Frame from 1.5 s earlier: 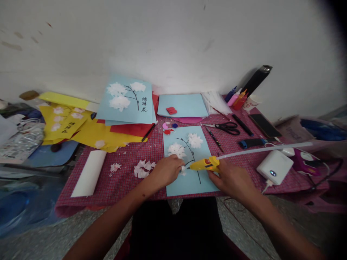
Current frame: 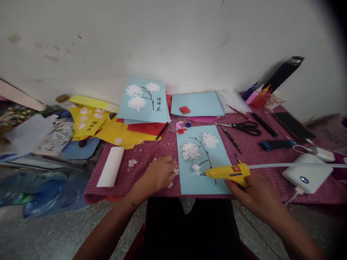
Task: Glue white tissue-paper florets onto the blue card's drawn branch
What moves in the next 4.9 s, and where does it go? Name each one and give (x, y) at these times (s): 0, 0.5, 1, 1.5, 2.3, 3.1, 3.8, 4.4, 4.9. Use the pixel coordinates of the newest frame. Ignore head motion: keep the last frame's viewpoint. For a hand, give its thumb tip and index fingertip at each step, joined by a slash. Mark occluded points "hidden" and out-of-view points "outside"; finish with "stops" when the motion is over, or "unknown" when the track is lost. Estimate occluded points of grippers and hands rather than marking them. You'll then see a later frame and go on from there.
white tissue-paper floret: (176, 171) (183, 168) (189, 167) (193, 168) stops
left hand: (176, 172)/(175, 173) (180, 168)/(180, 171) (185, 169)/(187, 172) (189, 169)/(191, 172) (187, 171)/(192, 167) (191, 169)/(189, 173) (190, 166)/(187, 170) (189, 167)/(192, 166) (163, 169)/(167, 168)
right hand: (228, 180)/(237, 186) (231, 181)/(240, 187) (233, 182)/(243, 188) (234, 181)/(243, 187) (234, 180)/(243, 188) (233, 182)/(240, 186) (233, 182)/(242, 187) (234, 183)/(243, 190) (234, 183)/(240, 187)

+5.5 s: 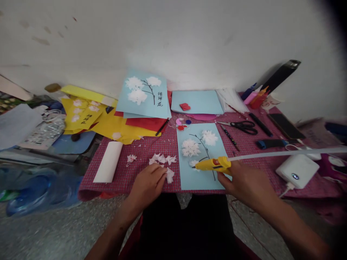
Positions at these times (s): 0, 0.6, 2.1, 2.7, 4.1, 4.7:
yellow hot glue gun: (214, 164) (204, 163) (210, 168) (204, 164) (228, 166) (227, 167)
left hand: (165, 173)/(168, 172) (170, 185)/(174, 185) (186, 205)/(185, 204) (187, 204)/(186, 204) (175, 189)/(179, 189) (173, 161)/(173, 162)
right hand: (221, 171)/(227, 170) (216, 168)/(217, 167) (222, 175)/(226, 175) (217, 171)/(218, 170) (228, 174)/(237, 182) (226, 175)/(231, 180)

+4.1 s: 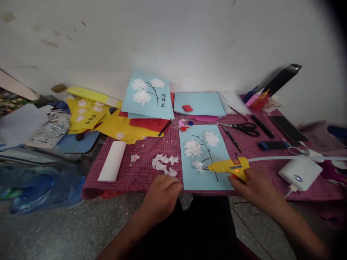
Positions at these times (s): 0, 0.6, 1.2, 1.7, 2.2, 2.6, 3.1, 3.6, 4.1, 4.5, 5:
white tissue-paper floret: hidden hidden (175, 155) (187, 171) (194, 166) (195, 166) (194, 165) (193, 168) (193, 168) (193, 168) hidden
white tissue-paper floret: hidden hidden (182, 160) (182, 160) (182, 160) (182, 160) (182, 160) (182, 160) (183, 160) (182, 160) (189, 176)
left hand: (178, 189)/(182, 188) (176, 161)/(176, 162) (175, 155)/(173, 157) (185, 171)/(186, 173) (191, 168)/(192, 172) (191, 167)/(192, 171) (191, 167)/(193, 171) (170, 156)/(174, 154) (182, 161)/(183, 161) (182, 161)/(182, 164) (188, 177)/(190, 178)

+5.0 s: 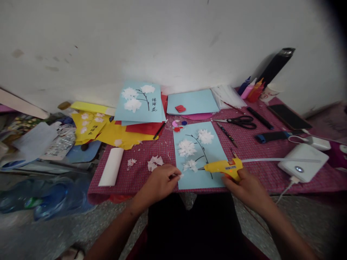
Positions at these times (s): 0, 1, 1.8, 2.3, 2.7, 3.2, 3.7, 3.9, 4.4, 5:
yellow hot glue gun: (226, 167) (225, 167) (225, 167) (226, 167) (226, 166) (224, 172) (211, 172) (210, 173) (212, 172) (205, 171)
white tissue-paper floret: (179, 176) (188, 167) (188, 167) (186, 169) (186, 169) hidden hidden hidden hidden hidden
white tissue-paper floret: hidden hidden hidden (158, 169) (165, 170) (181, 192) (187, 188) (187, 187) stops
left hand: (180, 177)/(182, 178) (186, 169)/(186, 171) (187, 170)/(187, 171) (154, 171)/(159, 169) (163, 170)/(166, 171) (175, 190)/(179, 192) (183, 190)/(188, 190) stops
right hand: (224, 174)/(230, 177) (225, 175)/(232, 180) (224, 174)/(231, 179) (224, 174)/(232, 179) (224, 174)/(232, 180) (224, 180)/(231, 183) (216, 181)/(220, 180) (218, 181)/(220, 179) (222, 182)/(225, 181) (216, 180)/(218, 178)

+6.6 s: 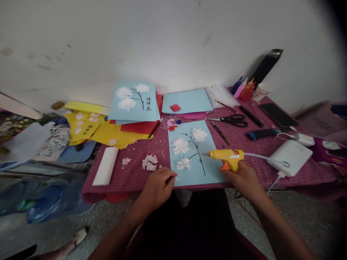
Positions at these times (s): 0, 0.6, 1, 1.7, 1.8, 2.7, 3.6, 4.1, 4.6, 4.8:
yellow hot glue gun: (228, 156) (229, 157) (222, 163) (208, 172) (205, 171) (201, 169) (205, 169) stops
white tissue-paper floret: (177, 178) (179, 173) (181, 175) (179, 175) (178, 175) (178, 174) (181, 172) (184, 167) stops
left hand: (173, 178)/(177, 179) (175, 174)/(178, 171) (183, 183)/(181, 175) (177, 178)/(181, 179) (177, 178)/(180, 179) (176, 177)/(180, 176) (179, 175)/(182, 175) (179, 170)/(182, 171) stops
right hand: (221, 168)/(227, 171) (223, 168)/(229, 171) (219, 175)/(226, 177) (211, 180)/(215, 178) (209, 181)/(213, 178) (210, 179)/(210, 176) (216, 179)/(216, 175) stops

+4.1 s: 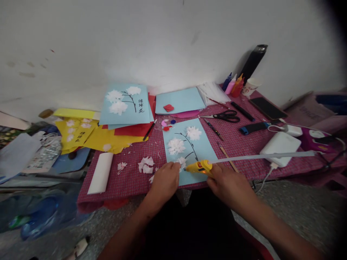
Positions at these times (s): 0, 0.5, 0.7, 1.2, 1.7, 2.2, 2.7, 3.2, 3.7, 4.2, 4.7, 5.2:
yellow hot glue gun: (200, 167) (201, 167) (201, 167) (201, 167) (218, 163) (216, 151) (218, 150) (216, 150) (232, 137) (224, 132) (224, 139) (220, 159)
white tissue-paper floret: (181, 168) (181, 167) (180, 167) (181, 168) (179, 173) (180, 172) (178, 175) stops
white tissue-paper floret: hidden hidden hidden hidden hidden hidden hidden (149, 172) (160, 172) (154, 165) (159, 172) (178, 181)
left hand: (176, 171)/(179, 171) (176, 172)/(179, 169) (176, 172)/(179, 169) (179, 170)/(179, 170) (176, 178)/(177, 176) (177, 177)/(178, 174) (180, 192)/(180, 182) (148, 176)/(152, 170) (158, 173)/(163, 172) (152, 166)/(154, 165) (160, 171)/(161, 170) (176, 183)/(182, 184)
right hand: (212, 176)/(211, 174) (212, 176)/(211, 173) (212, 176)/(211, 173) (213, 176)/(213, 174) (215, 173)/(225, 178) (206, 163)/(210, 161) (207, 162)/(211, 160) (205, 162)/(211, 162) (227, 149)/(231, 150) (222, 141)/(223, 141) (223, 152)/(225, 150) (217, 169)/(227, 171)

